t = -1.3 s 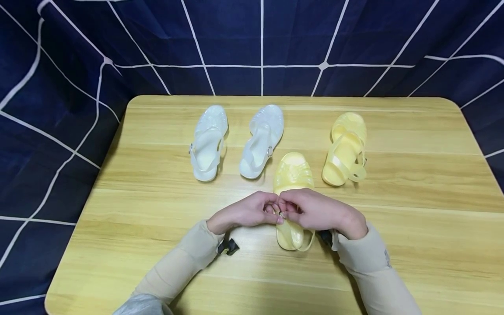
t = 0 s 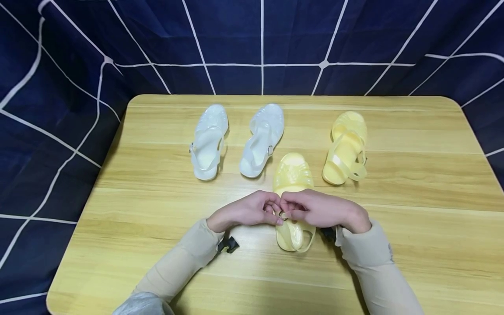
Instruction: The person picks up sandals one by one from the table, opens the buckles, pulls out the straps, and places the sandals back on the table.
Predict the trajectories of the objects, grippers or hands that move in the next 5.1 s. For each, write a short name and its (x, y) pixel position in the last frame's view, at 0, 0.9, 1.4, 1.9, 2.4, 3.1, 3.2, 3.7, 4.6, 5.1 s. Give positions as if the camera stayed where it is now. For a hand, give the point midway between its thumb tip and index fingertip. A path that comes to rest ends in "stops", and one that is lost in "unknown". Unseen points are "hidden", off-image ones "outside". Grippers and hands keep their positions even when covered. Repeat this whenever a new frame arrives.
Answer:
right hand: (296, 217) (300, 210) (293, 209) (295, 212) (294, 214) (295, 217) (295, 218) (295, 218) (301, 212) (311, 198)

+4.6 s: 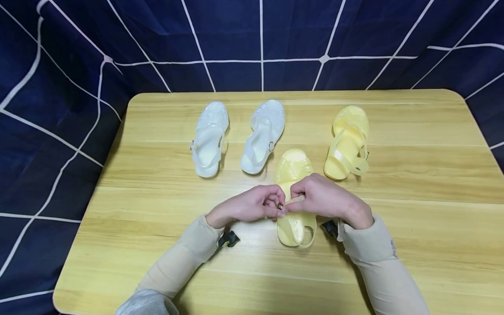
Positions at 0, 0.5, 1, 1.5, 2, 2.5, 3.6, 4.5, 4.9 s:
yellow jelly sandal: (295, 197) (293, 196) (294, 196) (293, 196) (294, 196) (294, 197) (295, 195) (302, 161) (304, 158)
left hand: (290, 214) (289, 213) (290, 213) (289, 207) (287, 202) (286, 198) (288, 194) (294, 165) (299, 170)
right hand: (303, 208) (312, 194) (326, 186) (309, 197) (300, 197) (315, 175) (300, 186) (324, 150) (325, 158)

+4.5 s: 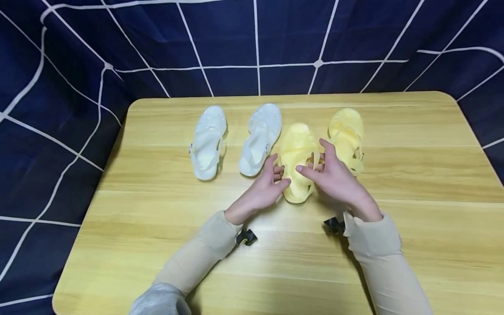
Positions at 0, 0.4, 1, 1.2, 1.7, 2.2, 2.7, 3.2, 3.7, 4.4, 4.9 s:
yellow jelly sandal: (298, 163) (300, 159) (305, 142) (306, 138) stops
yellow jelly sandal: (345, 143) (345, 143) (345, 143) (345, 143) (345, 143) (345, 143) (348, 145) (358, 153) (358, 159) (360, 164) (366, 162)
left hand: (291, 166) (295, 171) (305, 157) (308, 153) (309, 153) (342, 182) (353, 172) (361, 166) (360, 169) (362, 174) (366, 173)
right hand: (319, 151) (320, 159) (323, 152) (324, 150) (329, 147) (384, 134) (371, 148) (384, 162) (380, 163) (389, 161) (398, 159)

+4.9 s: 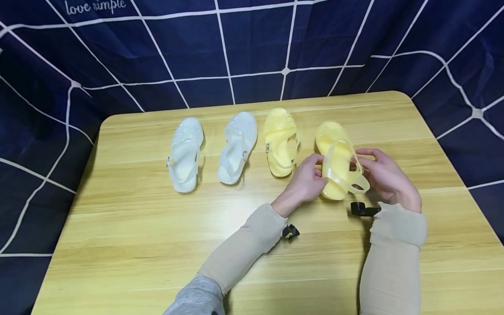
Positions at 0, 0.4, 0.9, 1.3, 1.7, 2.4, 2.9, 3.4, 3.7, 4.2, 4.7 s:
yellow jelly sandal: (336, 160) (346, 156) (332, 153) (296, 160) (273, 182) (260, 220) (258, 222) stops
left hand: (336, 170) (341, 167) (324, 172) (286, 185) (266, 204) (253, 235) (256, 225) (260, 218) (264, 223) (266, 230) (268, 232)
right hand: (363, 155) (368, 154) (358, 153) (322, 162) (298, 186) (284, 216) (282, 215) (287, 233) (287, 238) stops

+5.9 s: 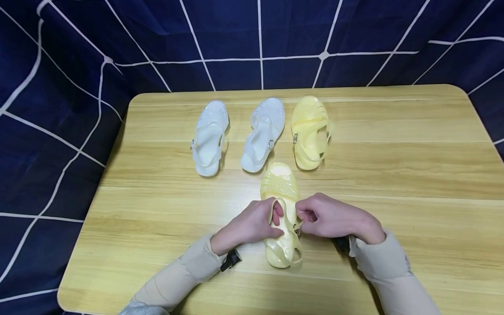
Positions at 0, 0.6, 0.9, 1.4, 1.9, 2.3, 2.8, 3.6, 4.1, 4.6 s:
left hand: (289, 227) (296, 218) (293, 224) (295, 226) (298, 226) (295, 227) (292, 224) (287, 222) (283, 218) (278, 213)
right hand: (318, 225) (309, 232) (311, 234) (311, 235) (310, 235) (309, 235) (310, 235) (313, 235) (316, 235) (318, 235)

